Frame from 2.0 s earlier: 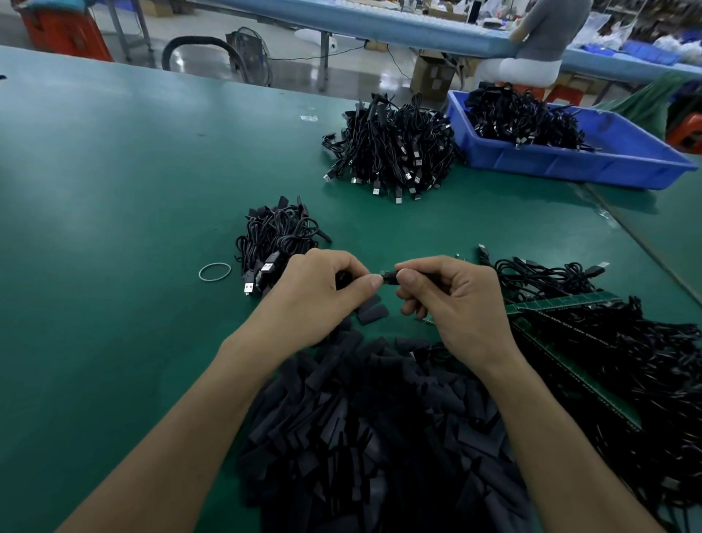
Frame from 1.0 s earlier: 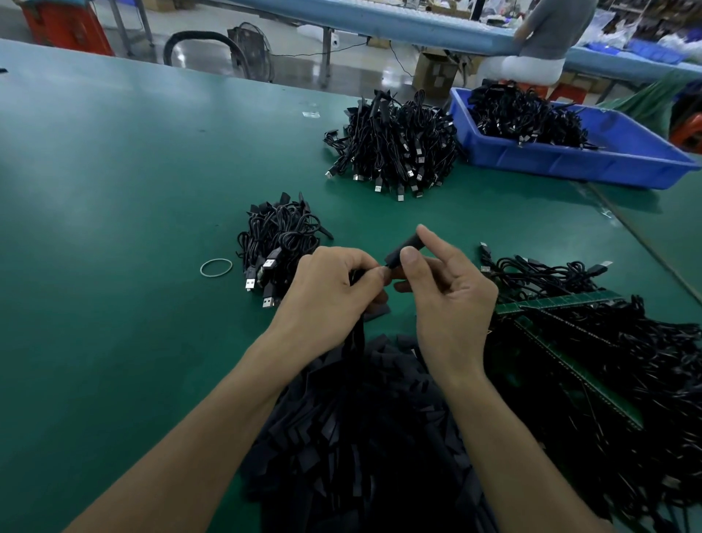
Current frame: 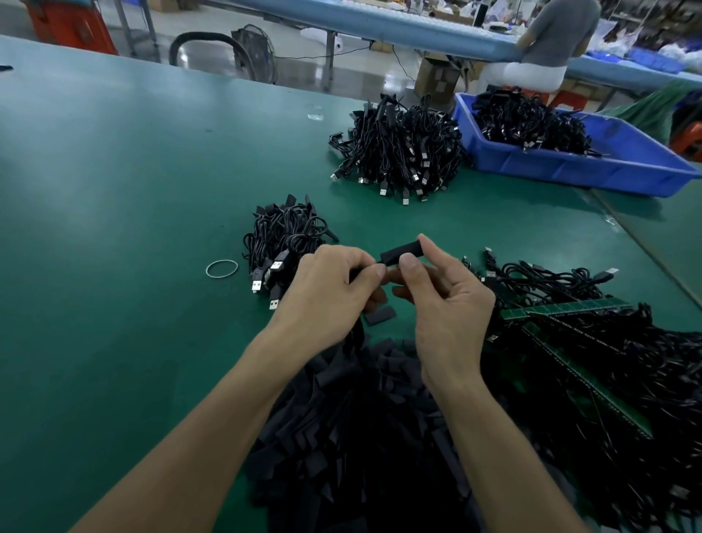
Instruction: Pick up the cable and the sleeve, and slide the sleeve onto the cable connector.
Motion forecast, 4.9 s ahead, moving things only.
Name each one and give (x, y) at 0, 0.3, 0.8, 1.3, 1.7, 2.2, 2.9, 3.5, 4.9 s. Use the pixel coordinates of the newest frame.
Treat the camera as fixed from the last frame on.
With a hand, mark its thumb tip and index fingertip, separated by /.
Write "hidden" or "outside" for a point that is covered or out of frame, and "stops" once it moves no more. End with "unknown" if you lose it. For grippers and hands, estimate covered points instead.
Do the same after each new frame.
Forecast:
black USB cable: (356, 319) (361, 316) (301, 240) hidden hidden hidden hidden hidden hidden
black sleeve: (401, 252) (407, 246) (307, 176) hidden hidden hidden hidden hidden hidden
black USB cable: hidden hidden hidden (439, 295) (443, 303) (439, 285) (321, 231) (345, 252) (371, 267)
left hand: (379, 264)/(389, 285) (388, 270)/(392, 282) (306, 187)/(300, 187) (385, 218)/(371, 204) (441, 285)/(426, 288) (417, 246)/(416, 252) (271, 176)/(278, 188) (331, 218)/(333, 178) (380, 267)/(381, 250)
right hand: (404, 256)/(421, 232) (409, 247)/(422, 222) (436, 315)/(421, 307) (432, 278)/(446, 277) (447, 281)/(440, 281) (471, 246)/(467, 250) (575, 195)/(582, 204) (377, 314)/(418, 328) (414, 267)/(414, 250)

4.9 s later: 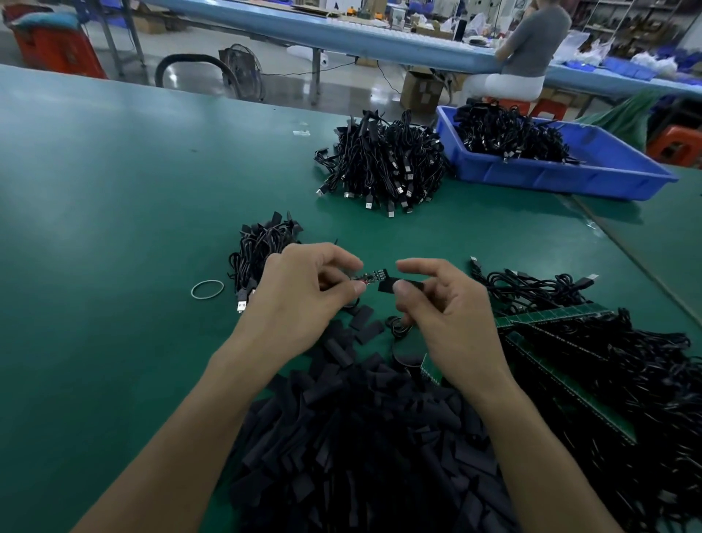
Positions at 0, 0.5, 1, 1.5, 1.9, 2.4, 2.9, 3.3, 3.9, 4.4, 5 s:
black USB cable: (353, 284) (358, 283) (358, 282) (357, 284) (358, 294) (359, 295) (359, 293) (362, 298) (362, 306) (360, 312) (341, 298)
black sleeve: (399, 286) (412, 276) (408, 281) (410, 279) (402, 293) (405, 288) (406, 287) (404, 291) (410, 273) (397, 259) (384, 240)
left hand: (362, 283)/(362, 267) (366, 285)/(366, 275) (370, 284)/(370, 279) (369, 288)/(374, 282) (378, 296)/(373, 280) (382, 288)/(364, 302) (373, 286)/(370, 301) (376, 289)/(373, 307) (380, 291)/(386, 301) (382, 283)/(391, 292) (369, 262)/(367, 265)
right hand: (395, 283)/(393, 266) (412, 280)/(409, 264) (410, 277)/(409, 273) (408, 280)/(405, 262) (396, 296)/(389, 276) (397, 290)/(392, 274) (407, 284)/(399, 275) (403, 288)/(396, 278) (410, 270)/(429, 245) (391, 262)/(408, 230) (424, 250)/(442, 208)

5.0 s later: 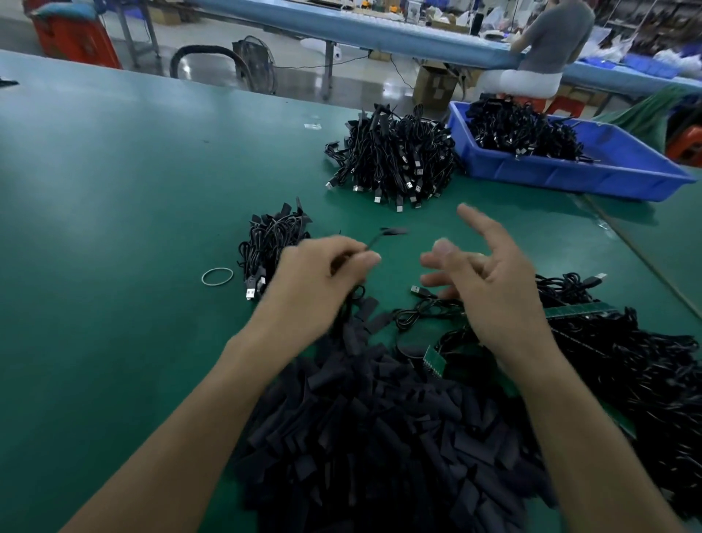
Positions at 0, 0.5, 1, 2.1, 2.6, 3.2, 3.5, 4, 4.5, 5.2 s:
black USB cable: (349, 288) (299, 252) hidden hidden hidden hidden hidden hidden hidden hidden
black USB cable: hidden (413, 318) (420, 315) (316, 255) (326, 257) (337, 273) (343, 278) (347, 277) (350, 271) (356, 274)
black sleeve: hidden hidden hidden hidden hidden hidden (390, 337) (413, 270) (417, 262) (419, 266)
black USB cable: hidden hidden (443, 322) (503, 256) hidden hidden hidden (426, 321) stops
left hand: (376, 254)/(375, 257) (313, 219)/(287, 219) (431, 289)/(418, 291) (326, 184)/(337, 193) (326, 232)/(342, 207) (345, 247)/(355, 233) (356, 258)/(361, 251) (362, 260)/(365, 250) (372, 264)/(372, 260) (375, 270)/(384, 265)
right hand: (431, 243)/(451, 202) (430, 322)/(420, 292) (436, 273)/(443, 271) (536, 183)/(546, 193) (363, 314)/(379, 318) (395, 341)/(400, 328) (388, 337)/(389, 334) (403, 268)/(406, 254) (418, 254)/(414, 248) (414, 259)/(407, 250)

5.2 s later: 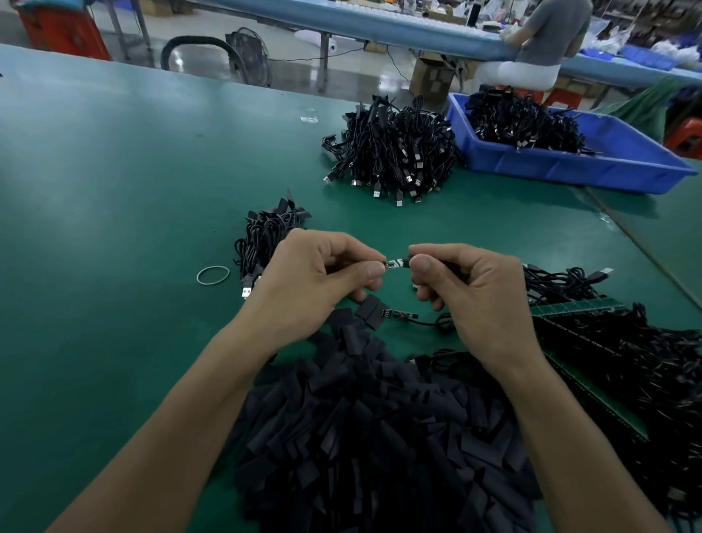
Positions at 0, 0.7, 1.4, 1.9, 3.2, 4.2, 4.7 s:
black USB cable: (356, 273) (356, 276) (360, 281) (360, 285) (350, 289) hidden hidden
black sleeve: (422, 264) (410, 269) (409, 273) (414, 264) (373, 229) hidden hidden
black USB cable: (437, 323) (437, 323) (437, 323) (437, 323) (437, 323) (404, 222) (346, 276)
left hand: (376, 268)/(385, 263) (375, 261)/(370, 268) (382, 276)/(380, 267) (383, 276)/(376, 266) (360, 257)/(365, 244) (416, 225)/(420, 223) (354, 249)/(358, 261)
right hand: (417, 257)/(410, 247) (406, 268)/(401, 253) (413, 264)/(405, 257) (410, 254)/(433, 232) (436, 228)/(447, 202) (415, 190)/(427, 190) (366, 319)/(384, 304)

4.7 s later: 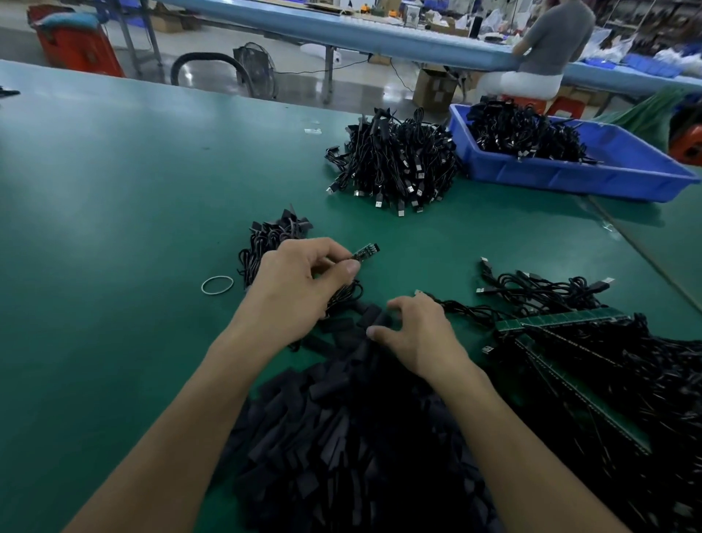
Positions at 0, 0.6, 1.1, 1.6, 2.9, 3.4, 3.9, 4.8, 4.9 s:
black USB cable: (344, 286) (352, 286) (353, 284) (360, 284) (362, 292) (361, 295) (363, 297) (361, 305) (360, 306)
black sleeve: (386, 321) (399, 316) (417, 295) (431, 283) (428, 283) (415, 287) (416, 289) (412, 294) (412, 294)
left hand: (354, 259)/(357, 271) (365, 267)/(364, 277) (367, 279)/(369, 269) (374, 283)/(378, 271) (377, 291)/(385, 286) (383, 295)/(373, 282) (385, 293)/(374, 300) (383, 296)/(381, 300) (382, 297)/(383, 296)
right hand: (367, 328)/(385, 313) (388, 311)/(389, 303) (412, 292)/(408, 285) (428, 275)/(426, 270) (423, 277)/(418, 271) (408, 285)/(402, 274) (406, 288)/(403, 276) (410, 289)/(401, 282) (412, 287)/(404, 284)

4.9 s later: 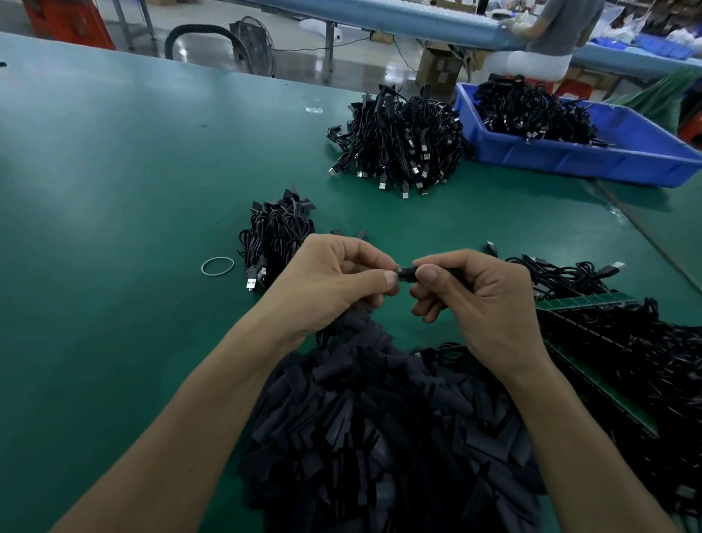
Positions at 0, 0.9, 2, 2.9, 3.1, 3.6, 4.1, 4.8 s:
black USB cable: (367, 288) (359, 300) (366, 310) (327, 239) (302, 236) hidden hidden hidden
black sleeve: (423, 275) (425, 277) (418, 250) (356, 198) hidden hidden hidden hidden
green circuit board strip with cables: (577, 301) (577, 301) (577, 301) (577, 301) (577, 301) (566, 295) (535, 304) (563, 142)
left hand: (391, 278)/(392, 277) (393, 282)/(394, 278) (398, 275)/(374, 268) (349, 217)/(340, 215) (319, 207)/(298, 207) (344, 215)/(333, 222) (360, 246)/(355, 256) (369, 247)/(363, 256)
right hand: (424, 268)/(415, 265) (418, 277)/(415, 266) (413, 254)/(433, 223) (444, 226)/(456, 202) (487, 296)/(476, 267) (594, 278)/(586, 268) (574, 317)/(526, 296) (613, 132)/(603, 127)

